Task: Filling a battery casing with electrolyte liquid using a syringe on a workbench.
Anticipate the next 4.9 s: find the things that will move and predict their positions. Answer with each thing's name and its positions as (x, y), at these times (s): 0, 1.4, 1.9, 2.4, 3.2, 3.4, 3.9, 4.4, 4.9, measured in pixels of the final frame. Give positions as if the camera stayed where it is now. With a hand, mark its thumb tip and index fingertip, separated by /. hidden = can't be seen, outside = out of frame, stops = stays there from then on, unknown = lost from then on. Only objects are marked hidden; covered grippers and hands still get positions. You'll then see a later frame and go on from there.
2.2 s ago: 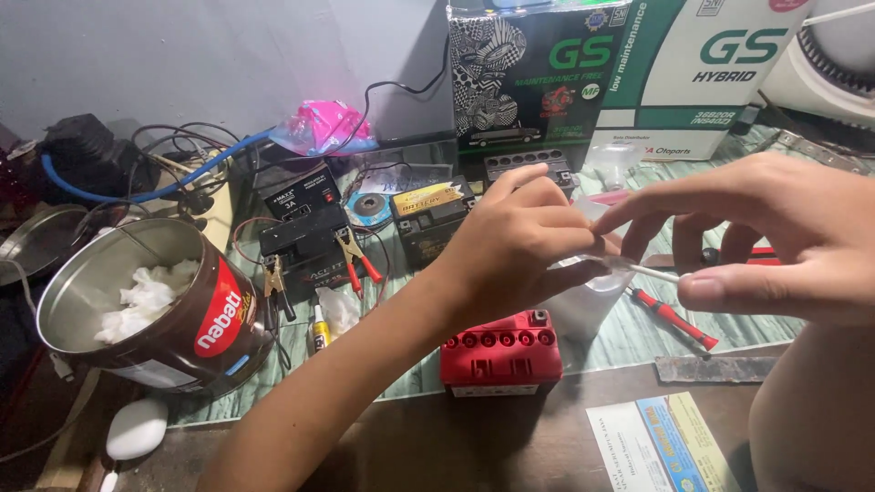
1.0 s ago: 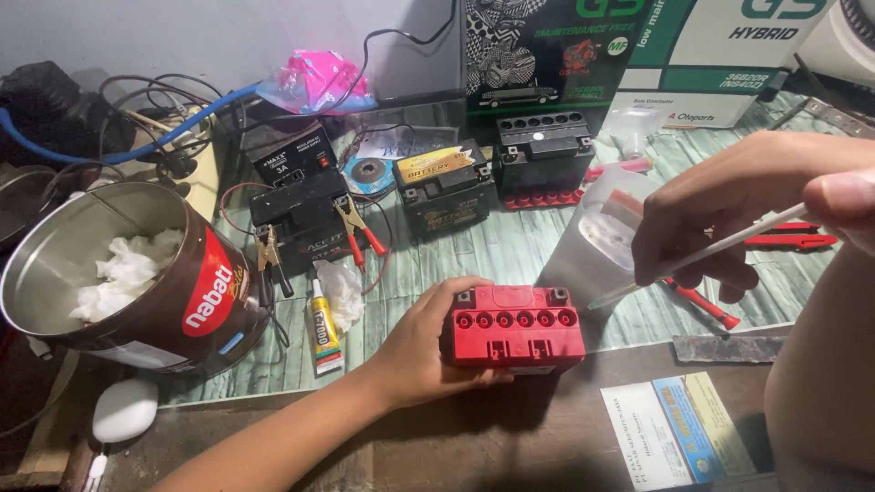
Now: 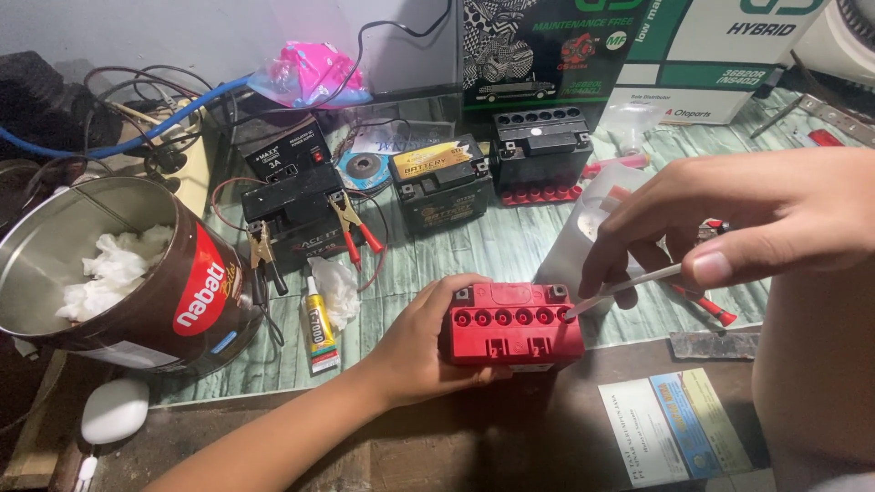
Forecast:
thin clear syringe with white plunger: (618, 288) (610, 291) (602, 283) (594, 280) (587, 284) (587, 288) (586, 291) stops
right hand: (688, 281)/(586, 300) (656, 266)/(586, 301) (641, 238)/(586, 290) (619, 233)/(578, 295) (610, 239)/(580, 301) (615, 249)/(583, 305) (612, 257)/(585, 309) (615, 261)/(589, 309) (609, 267)/(586, 307)

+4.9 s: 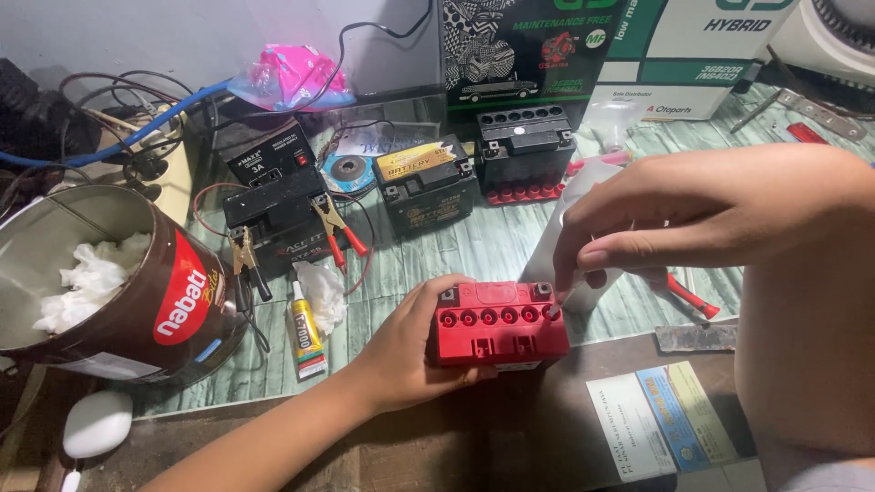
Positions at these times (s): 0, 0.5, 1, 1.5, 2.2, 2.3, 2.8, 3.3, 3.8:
thin clear syringe with white plunger: (566, 291) (564, 290) (560, 297) (578, 268) (660, 159) (653, 160) (633, 163) stops
left hand: (484, 375)/(470, 288) (485, 375)/(470, 286) (490, 380)/(469, 275) (513, 304)/(530, 301) (643, 189)/(637, 184) (635, 193)/(632, 188) (619, 192)/(610, 190) stops
right hand: (586, 262)/(567, 303) (587, 258)/(558, 293) (581, 263)/(549, 299) (607, 244)/(564, 247) (696, 118)/(668, 107) (694, 119)/(660, 107) (665, 119)/(651, 109) (672, 94)/(658, 105) (679, 68)/(670, 89)

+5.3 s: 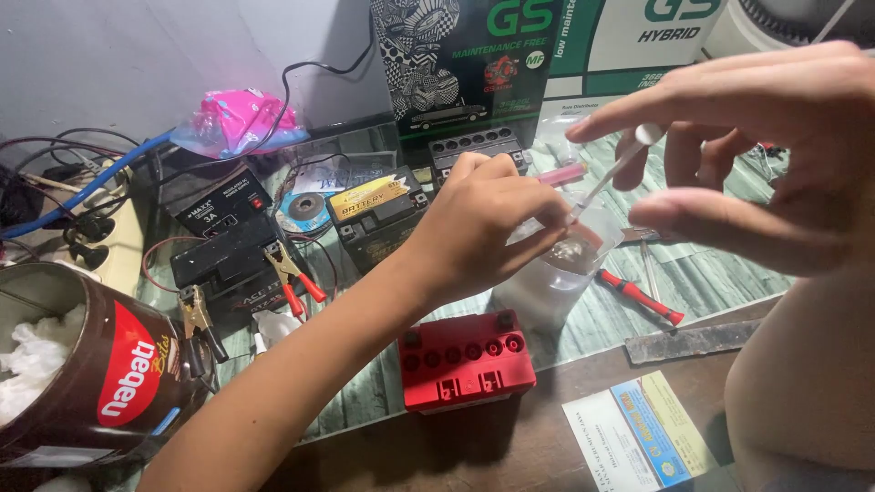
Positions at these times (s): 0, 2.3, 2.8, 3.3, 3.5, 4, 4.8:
thin clear syringe with white plunger: (584, 205) hidden hidden hidden (712, 336) (589, 301) (528, 305)
left hand: (566, 229)/(553, 228) (431, 47)/(422, 37) unknown

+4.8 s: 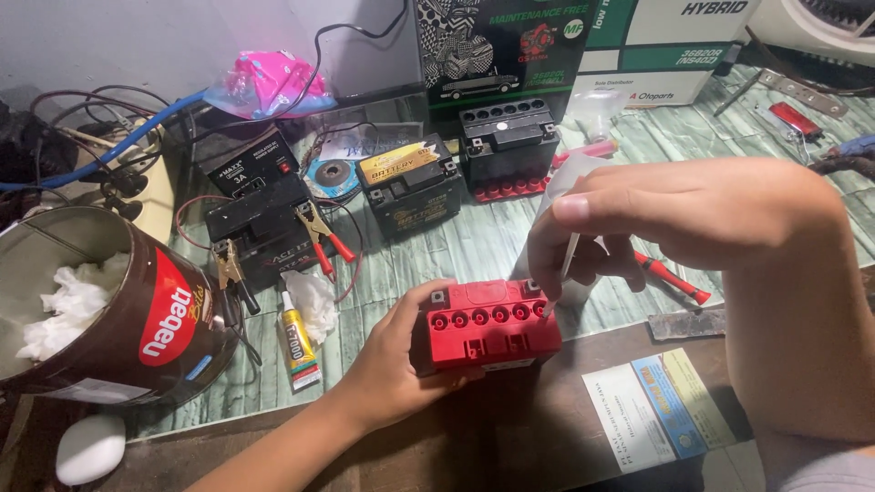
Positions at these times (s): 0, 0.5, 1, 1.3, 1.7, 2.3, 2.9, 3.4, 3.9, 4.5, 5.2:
thin clear syringe with white plunger: (565, 267) (572, 274) (571, 275) (572, 279) (570, 277) (573, 279) (571, 281) (569, 289) (562, 293) (558, 298) (596, 262)
right hand: (561, 210)/(543, 296) (602, 219)/(552, 291) (606, 217)/(543, 258) (600, 230)/(546, 283) (586, 233)/(554, 298) (594, 243)/(562, 296) (589, 250)/(560, 299) (588, 272)/(565, 304) (577, 272)/(561, 306) (571, 277)/(564, 303) (634, 218)/(626, 258)

